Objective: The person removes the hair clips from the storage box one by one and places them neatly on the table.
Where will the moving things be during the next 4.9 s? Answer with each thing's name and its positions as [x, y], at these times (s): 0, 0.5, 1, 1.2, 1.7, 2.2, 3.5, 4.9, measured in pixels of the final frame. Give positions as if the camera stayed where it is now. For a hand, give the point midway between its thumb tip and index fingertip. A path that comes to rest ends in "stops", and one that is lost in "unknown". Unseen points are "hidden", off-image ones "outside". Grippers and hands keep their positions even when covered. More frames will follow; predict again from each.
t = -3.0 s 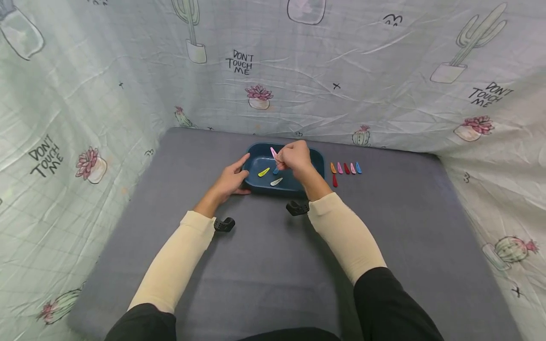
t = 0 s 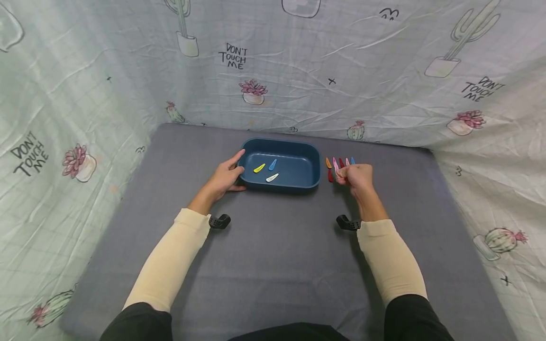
right hand: [335, 173] [339, 175] [339, 176] [339, 176] [338, 176] [337, 177] [337, 177] [320, 158]

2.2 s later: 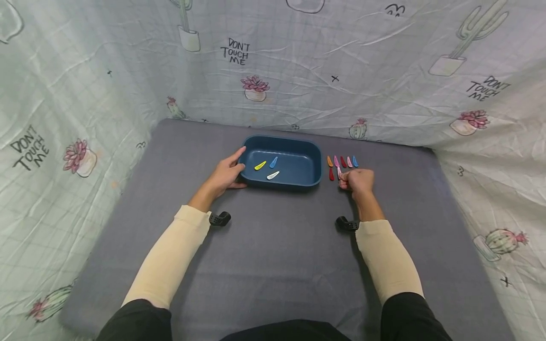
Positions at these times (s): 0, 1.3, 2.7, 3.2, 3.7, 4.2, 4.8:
right hand: [339, 175] [338, 175] [322, 157] [295, 157] [279, 162] [272, 163] [270, 164]

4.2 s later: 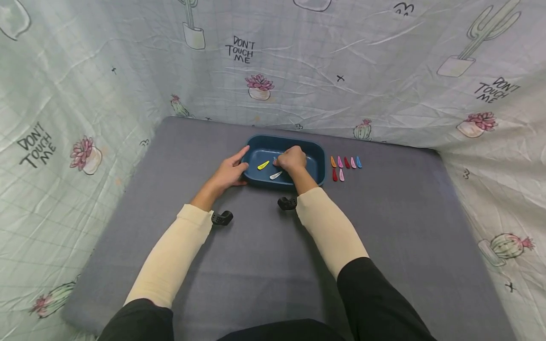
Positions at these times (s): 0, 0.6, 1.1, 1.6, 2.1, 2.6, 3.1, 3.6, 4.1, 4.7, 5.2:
blue hair clip: [276, 162] [273, 164] [278, 159] [286, 154] [303, 152] [314, 152] [320, 152] [327, 154] [334, 156] [338, 158] [343, 159]
right hand: [275, 163] [274, 164] [279, 161] [289, 157] [306, 155] [314, 155] [320, 155] [327, 157] [333, 159] [339, 161] [342, 163]

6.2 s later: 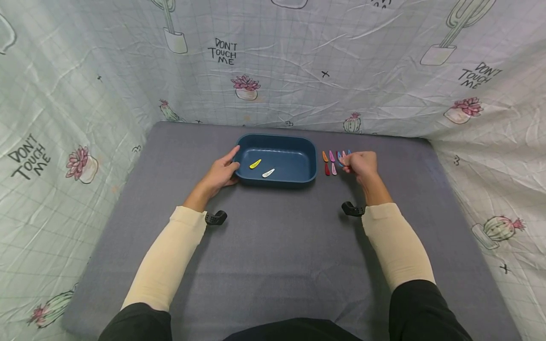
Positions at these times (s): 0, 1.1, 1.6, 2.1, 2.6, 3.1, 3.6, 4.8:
blue hair clip: [340, 157] [343, 164] [341, 166] stops
right hand: [340, 160] [344, 164] [342, 168] [344, 168] [343, 169] [347, 167] [343, 167] [323, 154]

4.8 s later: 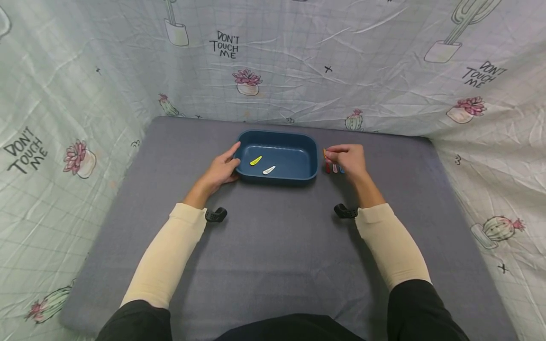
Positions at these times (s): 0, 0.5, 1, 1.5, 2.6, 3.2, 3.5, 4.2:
white hair clip: [269, 170] [269, 170] [269, 170] [269, 170] [267, 171] [266, 168] [268, 163] [284, 153]
right hand: [325, 151] [304, 152] [284, 159] [274, 170] [268, 171] [268, 168] [271, 165] [287, 156]

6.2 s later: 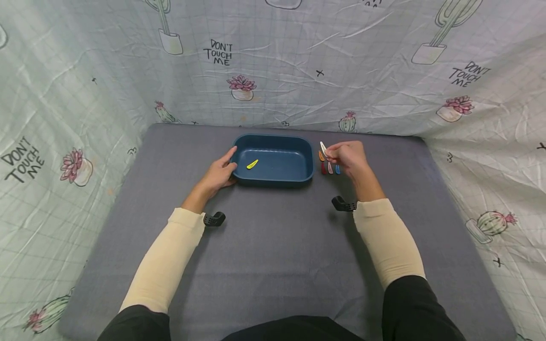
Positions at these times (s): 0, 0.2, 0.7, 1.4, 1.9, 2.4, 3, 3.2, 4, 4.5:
white hair clip: [323, 149] [327, 148] [334, 151] [340, 154] [343, 156] [346, 159] [346, 162] [346, 165] stops
right hand: [324, 151] [328, 151] [335, 153] [341, 156] [344, 158] [347, 162] [347, 165] [347, 166] stops

